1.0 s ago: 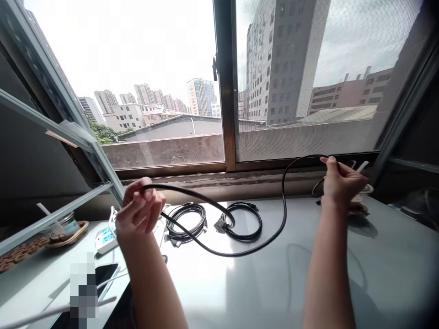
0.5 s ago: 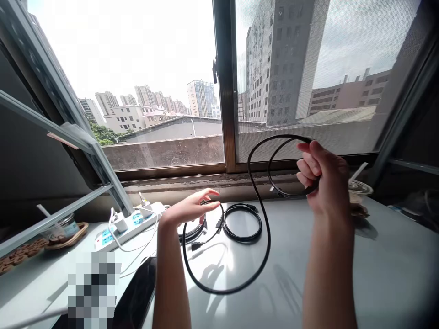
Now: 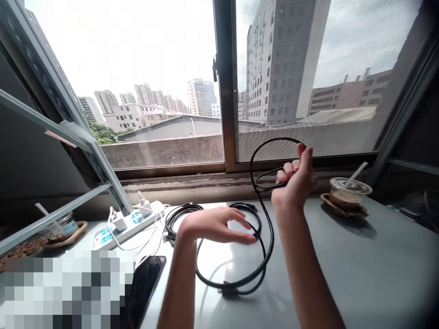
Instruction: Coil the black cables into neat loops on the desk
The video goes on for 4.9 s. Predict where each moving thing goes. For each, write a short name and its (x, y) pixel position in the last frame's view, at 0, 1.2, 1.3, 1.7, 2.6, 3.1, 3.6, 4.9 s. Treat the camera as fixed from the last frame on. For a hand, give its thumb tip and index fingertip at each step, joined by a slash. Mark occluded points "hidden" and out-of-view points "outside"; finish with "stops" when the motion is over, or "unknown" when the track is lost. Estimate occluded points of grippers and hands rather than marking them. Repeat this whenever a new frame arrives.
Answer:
long black cable: (261, 210) (241, 214) (242, 219) (236, 220) (261, 194) (267, 180) (239, 201) (250, 179)
left hand: (259, 245)/(252, 234) (247, 200)/(240, 197) (242, 193)/(234, 193) (228, 189)/(230, 170) (248, 202)/(233, 197) (245, 235)/(247, 224) (224, 190)/(231, 166) (237, 176)/(216, 160)
right hand: (310, 146)/(297, 147) (269, 160)/(254, 148) (258, 168)/(246, 155) (226, 213)/(217, 176) (262, 159)/(270, 143) (273, 153)/(282, 140) (226, 189)/(221, 174) unknown

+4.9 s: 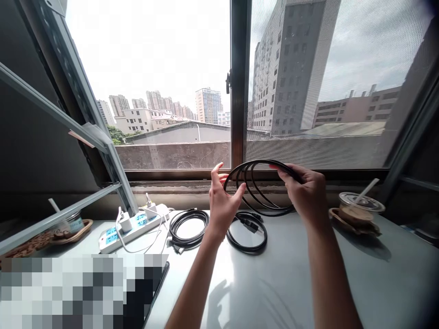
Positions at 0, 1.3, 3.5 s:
long black cable: (262, 187) (242, 184) (253, 227)
left hand: (248, 184)/(228, 166) (224, 166)/(215, 196) (255, 221)/(258, 210)

